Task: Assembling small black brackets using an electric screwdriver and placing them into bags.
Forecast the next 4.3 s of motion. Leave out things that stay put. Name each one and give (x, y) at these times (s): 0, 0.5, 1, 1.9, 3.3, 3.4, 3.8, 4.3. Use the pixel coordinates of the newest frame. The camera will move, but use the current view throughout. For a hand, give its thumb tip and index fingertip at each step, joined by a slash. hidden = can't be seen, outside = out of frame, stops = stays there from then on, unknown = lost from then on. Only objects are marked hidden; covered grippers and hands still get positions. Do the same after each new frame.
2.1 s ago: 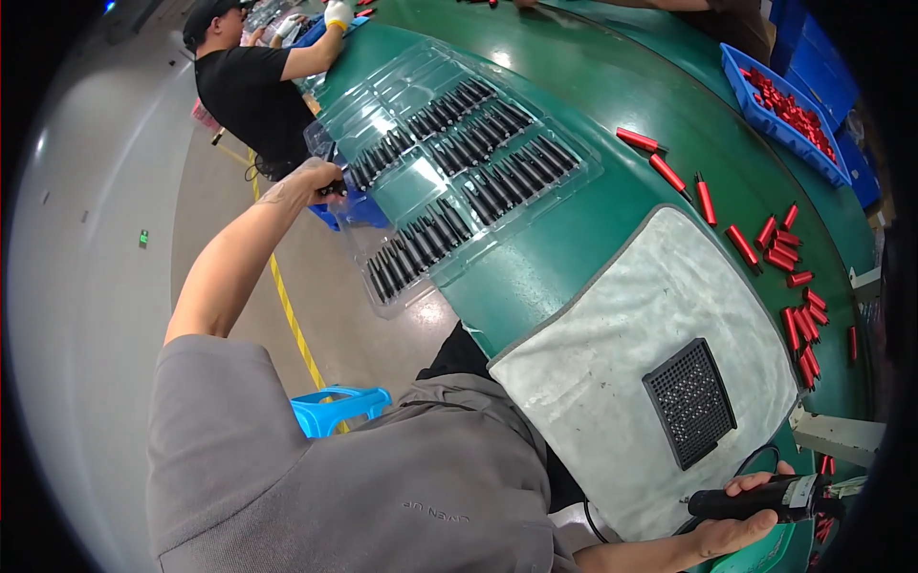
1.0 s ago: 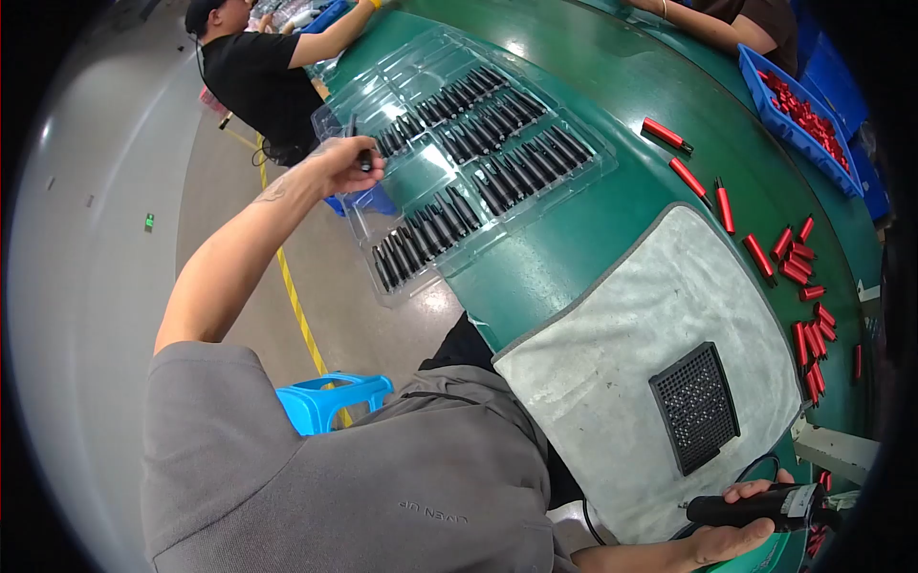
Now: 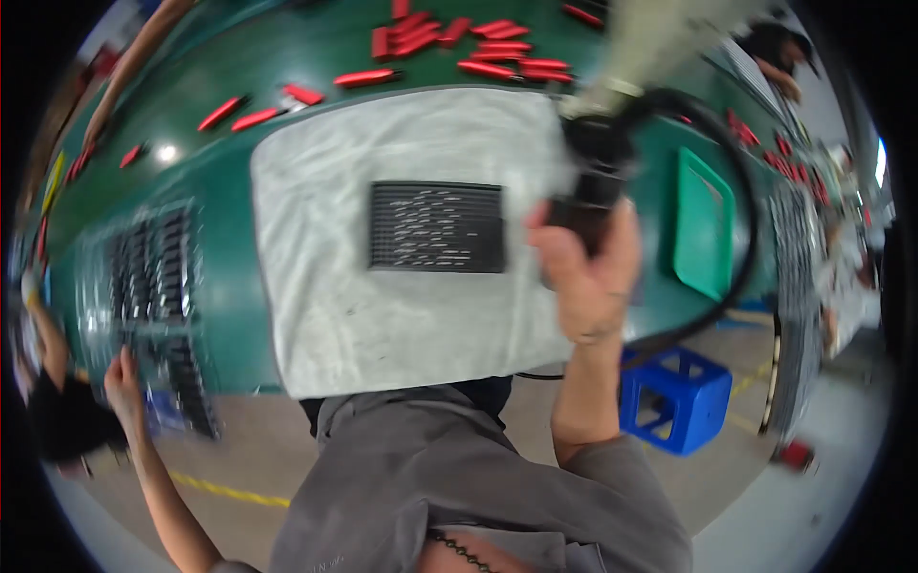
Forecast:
black electric screwdriver: (588, 193) (522, 193) stops
black perforated screw holder: (436, 226) (436, 226) (436, 226) (429, 229) (756, 240) (751, 225) stops
shallow green plastic tray: (703, 222) (703, 222) (703, 222) (703, 222) (703, 222) (703, 222) (726, 230) (733, 225)
left hand: (138, 346)/(149, 360) (285, 313)/(286, 310) (271, 277)/(270, 269) (386, 274)/(397, 186) (655, 249)/(655, 198) (643, 236)/(631, 196) (636, 234)/(621, 215) (638, 232)/(629, 220)
right hand: (535, 233)/(563, 168) (496, 302)/(546, 256) (458, 351)/(461, 350) (506, 463)/(506, 455) (757, 267)/(750, 281) (753, 251)/(746, 259) (726, 265)/(729, 252) (728, 280)/(736, 268)

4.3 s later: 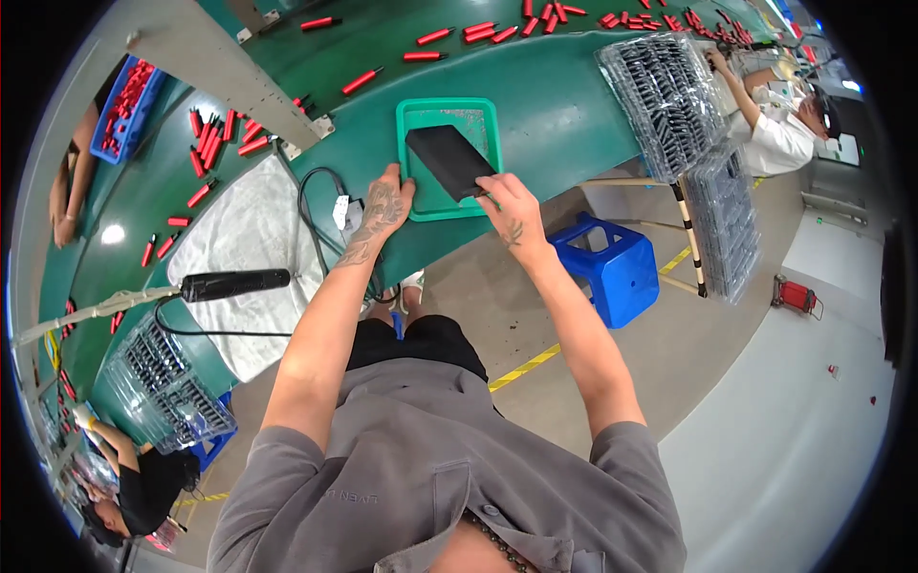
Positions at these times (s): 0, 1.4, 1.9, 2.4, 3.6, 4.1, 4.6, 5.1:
black perforated screw holder: (452, 160) (671, 310) (675, 246) (536, 258) (223, 335) stops
shallow green plastic tray: (449, 158) (731, 131) hidden hidden hidden hidden hidden hidden
left hand: (406, 182)/(401, 173) (709, 118)/(699, 117) (723, 172)/(716, 174) (530, 281)/(501, 273) (170, 329)/(165, 328) unknown
right hand: (482, 197)/(483, 185) (677, 338)/(675, 337) (696, 271)/(692, 275) (616, 258)/(603, 249) (456, 319)/(453, 297) unknown

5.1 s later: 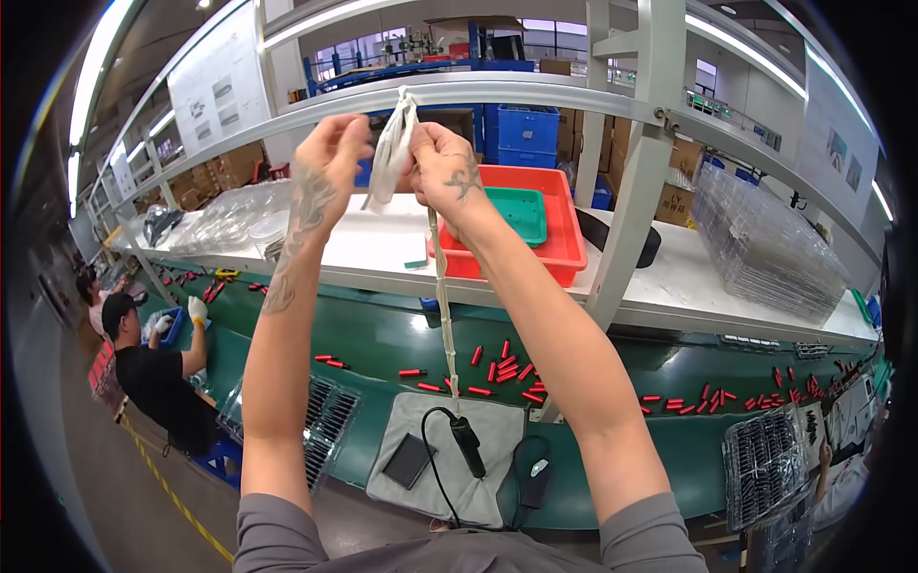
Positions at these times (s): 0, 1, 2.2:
white fabric strap: (393, 146) (431, 135) (323, 322)
cream elastic cord: (443, 301) (442, 298) (483, 332)
left hand: (355, 123)/(362, 125) (411, 105)/(403, 116) (310, 363)/(316, 364)
right hand: (418, 132)/(400, 147) (416, 153)/(408, 166) (461, 316)/(459, 325)

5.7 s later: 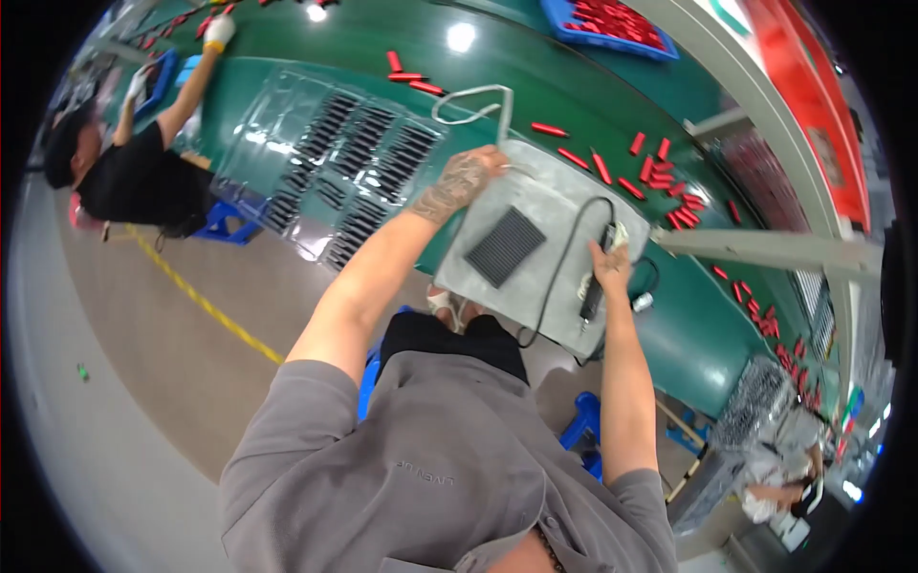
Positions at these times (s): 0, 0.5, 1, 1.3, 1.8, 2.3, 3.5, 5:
clear blister tray of black parts: (330, 169) (330, 169) (325, 167) (332, 172) (328, 159) (387, 245) (699, 474) (699, 465)
small bunch of black parts: (331, 193) (331, 193) (331, 193) (334, 197) (348, 243) (387, 346) (691, 510) (687, 484)
white fabric strap: (480, 112) (193, 239) (211, 131) (191, 130) (175, 144) (137, 182) (752, 474) (732, 451)
cream elastic cord: (618, 241) (617, 249) (574, 299) stops
small metal screwdriver bit: (591, 373) (579, 325) hidden hidden hidden hidden hidden hidden
left hand: (501, 168)/(502, 162) (84, 230)/(96, 242) (231, 134)/(230, 129) (261, 136)/(256, 130) (243, 123)/(249, 103) (265, 86)/(293, 60) (752, 404)/(756, 398) (733, 417)/(739, 411)
right hand: (591, 239)/(609, 246) (599, 259)/(631, 257) (426, 226)/(442, 227) (415, 226)/(428, 229) (420, 234)/(416, 244) (494, 407)/(504, 413) (666, 534)/(664, 533) (672, 510)/(670, 510)

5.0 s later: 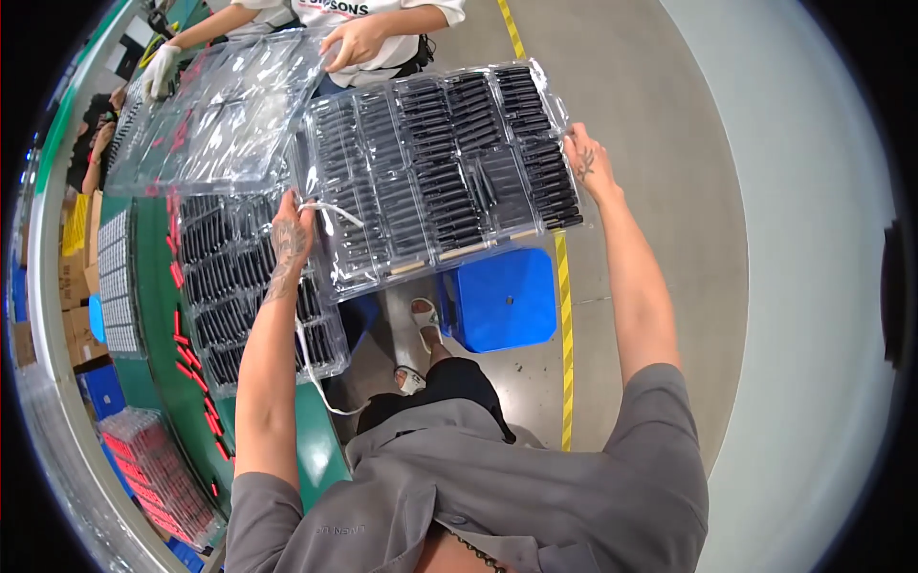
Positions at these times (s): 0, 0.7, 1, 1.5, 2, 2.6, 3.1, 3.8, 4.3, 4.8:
clear blister tray of black parts: (438, 175) (455, 205) stops
white fabric strap: (327, 213) (328, 317) (318, 450) (420, 558) (456, 553) (376, 387) hidden hidden hidden hidden
black power cable with plug: hidden hidden hidden hidden hidden hidden hidden hidden (411, 535) (340, 533)
left hand: (310, 207)/(297, 194) (325, 331)/(324, 330) (293, 476)/(310, 474) (433, 555)/(432, 542) (453, 562)/(448, 559) (387, 395)/(396, 392) (394, 379)/(388, 377) (519, 513)/(522, 526) (483, 563)/outside (494, 572)/outside
right hand: (568, 141)/(570, 138) (529, 171)/(525, 164) (387, 478)/(381, 465) (404, 559)/(413, 560) (477, 548)/(483, 546) (570, 414)/(571, 401) (574, 411)/(574, 415) (556, 382)/(561, 376) (415, 530)/(414, 529) (325, 541)/(325, 536)

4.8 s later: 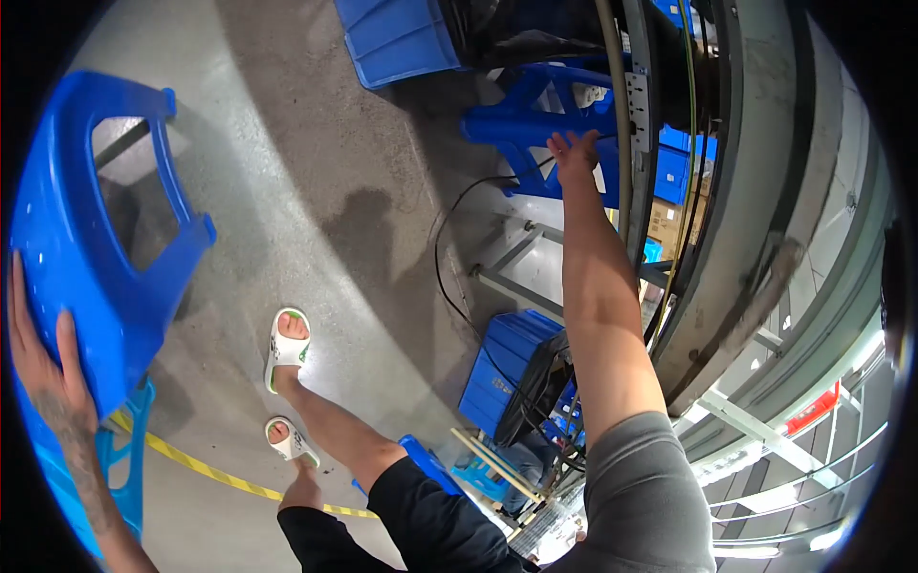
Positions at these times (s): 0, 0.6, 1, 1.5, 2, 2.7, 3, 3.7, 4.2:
black electric screwdriver: (659, 416) (659, 416) (659, 416) (652, 392) (657, 397) (678, 406) (686, 425) (687, 436) (681, 423)
cream elastic cord: (664, 422) (664, 422) (664, 422) (661, 391) (665, 392) (683, 400) (694, 413) (701, 426) (701, 426)
black power cable with plug: (552, 160) (288, 399) (493, 519) (588, 477) (626, 411) hidden hidden hidden hidden
small metal screwdriver bit: hidden hidden (597, 429) (589, 419) (594, 431) (615, 436) (626, 446) (615, 431) (603, 456)
right hand: (587, 135)/(575, 136) (310, 454)/(300, 441) (499, 542)/(481, 547) (581, 499)/(570, 508) (620, 424)/(603, 423) (654, 458)/(647, 452) (661, 467)/(658, 468) (647, 455)/(642, 458) (638, 474)/(638, 474)

